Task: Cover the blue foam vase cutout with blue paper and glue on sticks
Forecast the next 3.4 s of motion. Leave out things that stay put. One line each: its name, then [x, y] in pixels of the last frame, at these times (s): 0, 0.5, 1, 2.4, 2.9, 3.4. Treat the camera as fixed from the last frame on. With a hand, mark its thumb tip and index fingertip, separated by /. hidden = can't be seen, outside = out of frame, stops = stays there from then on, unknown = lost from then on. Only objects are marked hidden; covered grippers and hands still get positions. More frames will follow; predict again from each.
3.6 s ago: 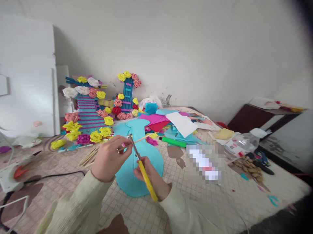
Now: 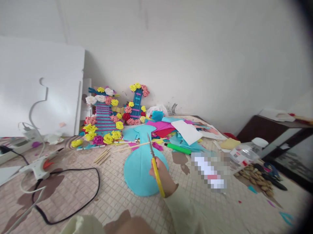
right hand: [150, 168]/[153, 166] [148, 167]/[152, 164] [142, 171]/[151, 166] [145, 177]/[151, 171] [143, 172]/[148, 167] [145, 178]/[150, 172]

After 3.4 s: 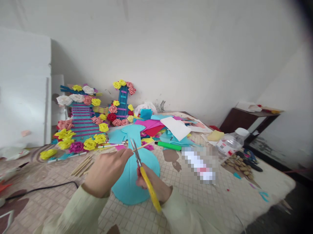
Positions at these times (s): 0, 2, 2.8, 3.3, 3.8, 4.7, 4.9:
scissors with yellow and red handles: [142, 171] [144, 171] [143, 174] [145, 176] [147, 178] [144, 177] [144, 177]
long wooden stick: [129, 152] [132, 154] [131, 155] [134, 174] [133, 169] [130, 160] [130, 160]
left hand: [122, 158]/[128, 157] [125, 159]/[131, 154] [123, 159]/[132, 155] [139, 177]/[142, 176] [134, 175]/[141, 170] [134, 166]/[134, 163] [134, 165]/[134, 162]
right hand: [134, 184]/[140, 177] [133, 178]/[134, 170] [135, 186]/[139, 175] unknown

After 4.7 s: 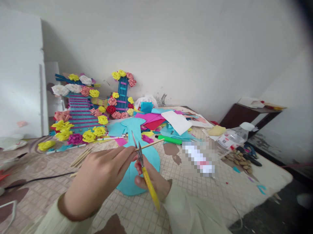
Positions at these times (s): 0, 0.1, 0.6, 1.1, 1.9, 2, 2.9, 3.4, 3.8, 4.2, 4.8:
left hand: [134, 158]/[134, 156] [134, 157]/[134, 155] [133, 156]/[134, 153] [134, 163]/[136, 161] [133, 165]/[135, 164] [134, 164]/[135, 160] [129, 156]/[131, 152] [124, 156]/[129, 157] [127, 156]/[131, 157] [123, 157]/[129, 155] [122, 158]/[129, 154]
right hand: [134, 180]/[131, 163] [133, 181]/[131, 163] [133, 179]/[130, 166] [131, 179]/[135, 156] [132, 181]/[132, 157] unknown

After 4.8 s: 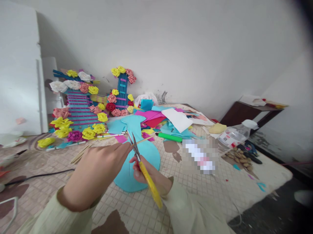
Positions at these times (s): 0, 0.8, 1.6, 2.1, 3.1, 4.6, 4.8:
scissors with yellow and red handles: [142, 165] [142, 167] [141, 165] [141, 165] [147, 175] [143, 168] [142, 167]
long wooden stick: [125, 149] [126, 149] [125, 150] [124, 150] [133, 171] [127, 152] [126, 151]
left hand: [122, 155]/[129, 152] [122, 158]/[130, 155] [126, 150]/[129, 148] [126, 153]/[125, 161] [146, 191]/[147, 157] [130, 156]/[133, 150] [129, 156]/[131, 152]
right hand: [130, 174]/[129, 165] [128, 179]/[136, 171] [128, 177]/[132, 165] [129, 174]/[129, 165] [137, 183]/[138, 157] [131, 187]/[133, 164] [130, 184]/[131, 161]

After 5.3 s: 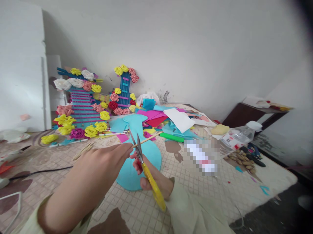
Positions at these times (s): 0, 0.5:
left hand: [122, 158]/[130, 155] [129, 155]/[131, 154]

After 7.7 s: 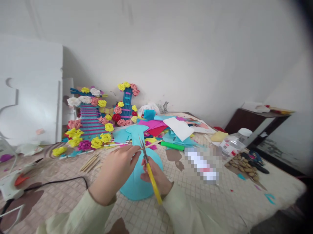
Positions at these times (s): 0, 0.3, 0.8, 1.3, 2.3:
left hand: [138, 153]/[141, 151] [134, 155]/[137, 155] [134, 156]/[136, 156] [132, 157]/[137, 156] [140, 160]/[142, 159]
right hand: [137, 175]/[142, 166] [138, 174]/[138, 166] [138, 175]/[137, 165] [138, 173]/[137, 165] [143, 183]/[144, 166]

